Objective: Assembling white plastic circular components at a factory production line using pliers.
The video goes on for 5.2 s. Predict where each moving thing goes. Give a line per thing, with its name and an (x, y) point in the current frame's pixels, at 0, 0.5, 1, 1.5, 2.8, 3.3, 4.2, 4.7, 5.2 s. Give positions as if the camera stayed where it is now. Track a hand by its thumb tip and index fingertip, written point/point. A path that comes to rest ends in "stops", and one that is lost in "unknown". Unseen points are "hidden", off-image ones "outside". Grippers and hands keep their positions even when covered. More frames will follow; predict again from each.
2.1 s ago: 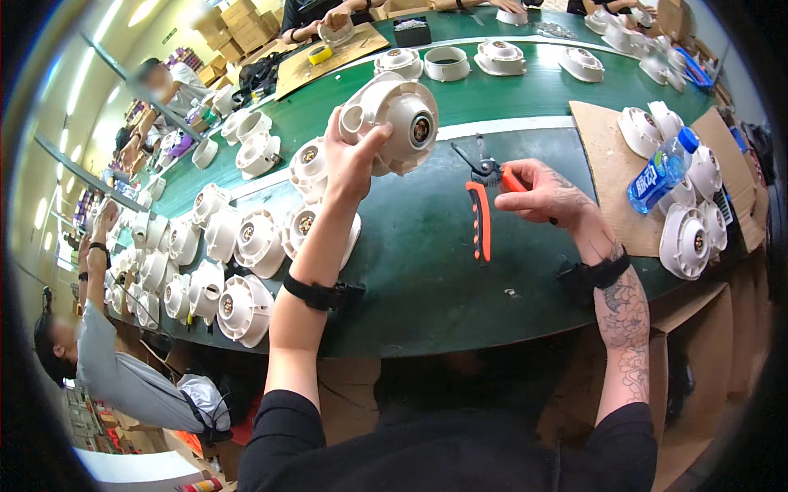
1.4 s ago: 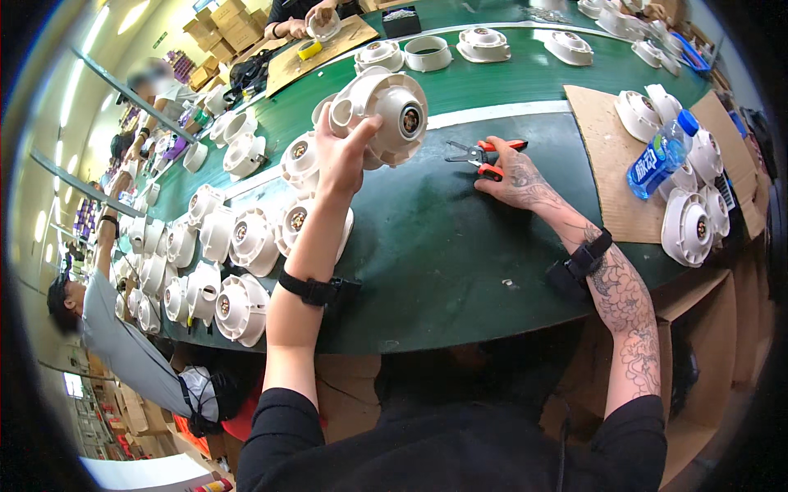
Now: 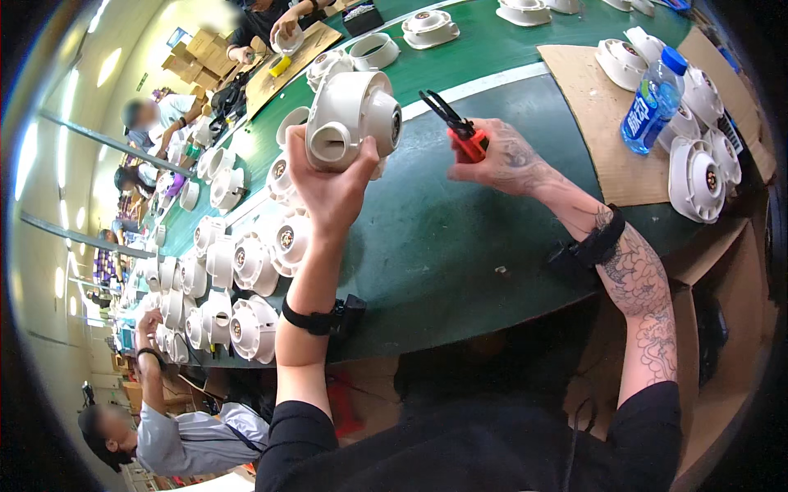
orange-handled pliers: (465, 137) (454, 160) (454, 164) (457, 164) (471, 169) (467, 98) (461, 94) (439, 113) (442, 118)
white round plastic housing: (352, 119) (353, 122) (355, 124) (355, 125) (330, 124) (325, 116) (403, 112) (430, 133) (431, 140)
small black ring insert: (396, 124) (400, 131) (399, 140) (403, 142) (422, 148) (252, 159) stops
left hand: (374, 140)/(333, 134) (371, 153)/(330, 135) (372, 160)/(334, 138) (372, 162)/(333, 140) (316, 130)/(302, 108) (303, 116)/(297, 105) (347, 110)/(355, 102) (377, 124)/(388, 121) (390, 128)/(386, 130)
right hand: (459, 170)/(463, 147) (460, 217)/(461, 196) (463, 222)/(463, 202) (463, 219)/(468, 204) (467, 213)/(478, 200) (470, 140)/(482, 122) (489, 107)/(453, 72) (458, 97)/(433, 74) (458, 109)/(447, 87)

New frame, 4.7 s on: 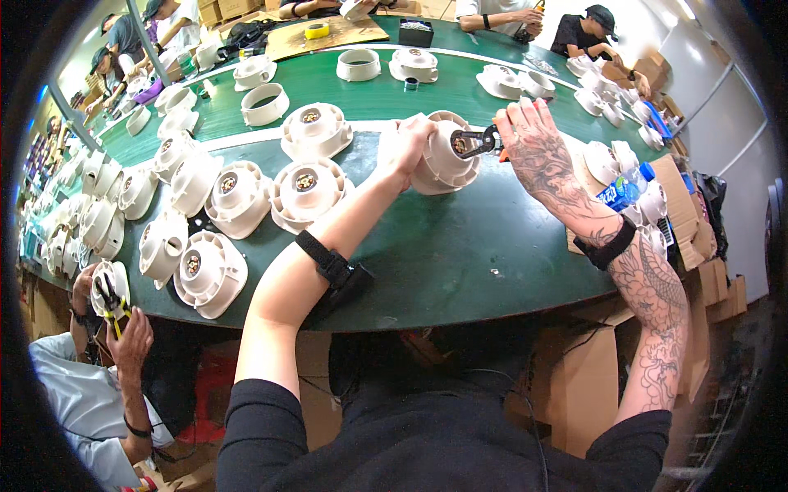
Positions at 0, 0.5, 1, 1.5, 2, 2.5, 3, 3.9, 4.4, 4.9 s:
orange-handled pliers: (492, 140) (485, 145) (514, 141) (489, 100) (478, 133) (405, 78) (368, 77) (493, 211) (497, 159) (495, 154)
white round plastic housing: (441, 153) (436, 159) (379, 92) (433, 154) (462, 108) (462, 108) (465, 129) (470, 166) (456, 171) (458, 169)
small green ring insert: hidden hidden (483, 135) (426, 117) (366, 104) stops
left hand: (432, 124)/(435, 126) (438, 132)/(420, 132) (405, 90)/(372, 74) (413, 132)/(398, 135) (462, 173)/(453, 174) (462, 173)/(454, 177) (462, 170)/(456, 168) (447, 152)/(443, 149) (443, 147)/(429, 147) (442, 143)/(425, 144)
right hand: (511, 137)/(505, 113) (502, 145)/(501, 126) (523, 156)/(525, 146) (477, 133)/(497, 110) (477, 167)/(480, 143) (410, 95)/(411, 75) (384, 74)/(382, 65) (515, 215)/(497, 186) (520, 156)/(511, 135) (513, 156)/(510, 138)

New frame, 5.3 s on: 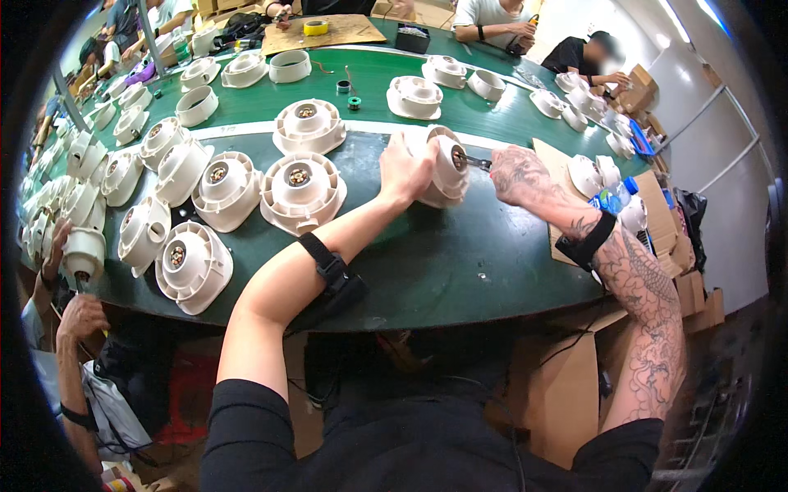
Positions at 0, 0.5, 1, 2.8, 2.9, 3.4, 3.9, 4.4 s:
orange-handled pliers: (489, 164) (492, 152) (473, 164) (471, 172) (470, 169) (453, 135) (465, 161) (463, 100)
white round plastic housing: (438, 166) (422, 149) (427, 181) (427, 129) (426, 127) (409, 90) (293, 28) (423, 137)
left hand: (437, 141)/(410, 136) (418, 123)/(409, 119) (432, 149)/(436, 156) (439, 133)/(416, 107) (441, 133)/(417, 105) (433, 108)/(418, 71) (334, 33)/(291, 17) (418, 107)/(411, 110)
right hand: (499, 175)/(503, 167) (516, 159)/(506, 137) (489, 151)/(480, 135) (471, 204)/(483, 195) (471, 202)/(483, 193) (453, 162)/(462, 153) (456, 181)/(464, 183) (442, 97)/(463, 106)

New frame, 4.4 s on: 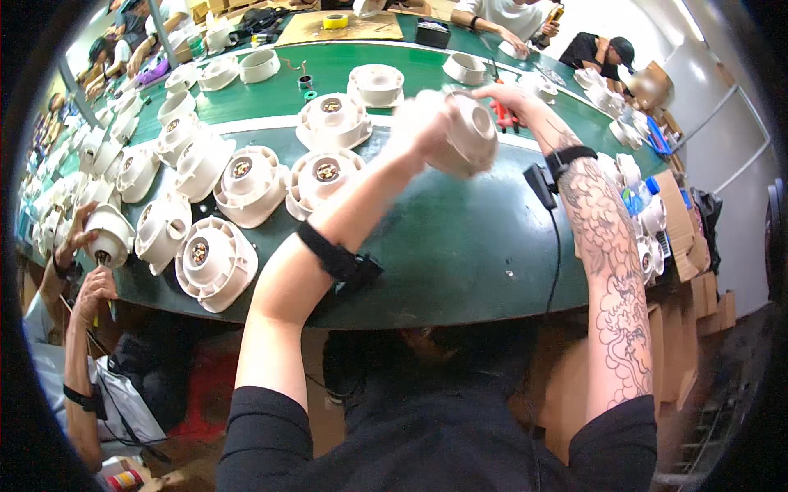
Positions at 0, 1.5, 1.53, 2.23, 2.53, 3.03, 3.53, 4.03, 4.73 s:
orange-handled pliers: (500, 98) (542, 160) (544, 162) (570, 153) (620, 162) (617, 161) (660, 169) (642, 132) (616, 107)
white round plastic housing: (458, 133) (444, 65) stops
left hand: (460, 103)/(450, 105) (467, 179)/(457, 176) (466, 178)/(456, 175) (543, 291)/(550, 258) (558, 290)/(567, 259) (561, 290)/(565, 265) (568, 269)/(577, 253) (562, 244)/(567, 229) (553, 239)/(551, 215)
right hand: (480, 94)/(499, 104) (522, 151)/(520, 152) (527, 154)/(525, 154) (564, 137)/(555, 143) (631, 149)/(620, 142) (623, 157)/(599, 136) (700, 138)/(692, 119) (665, 127)/(634, 87) (624, 92)/(586, 63)

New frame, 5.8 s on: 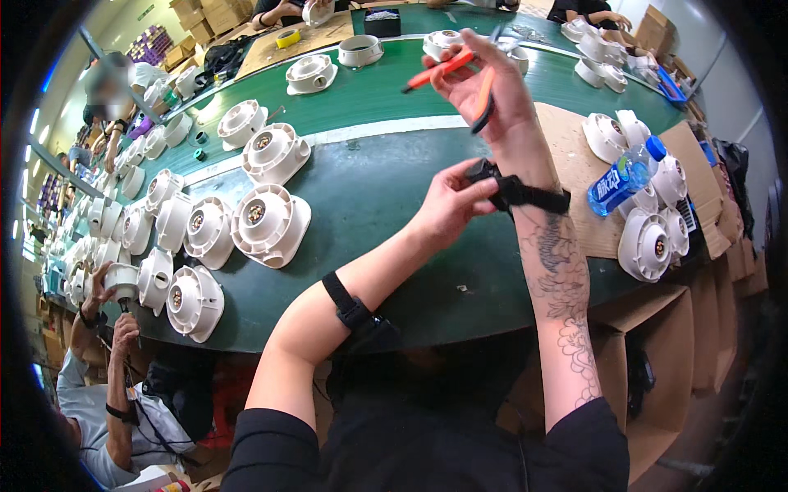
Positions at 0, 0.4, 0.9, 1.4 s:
orange-handled pliers: (480, 57) (460, 43) (477, 48) (456, 61)
left hand: (493, 176)/(499, 161) (482, 155)/(493, 141) (481, 165)/(488, 143) (430, 113)/(446, 106)
right hand: (444, 46)/(453, 40) (413, 75)/(447, 32) (488, 24)/(442, 34) (427, 90)/(415, 56)

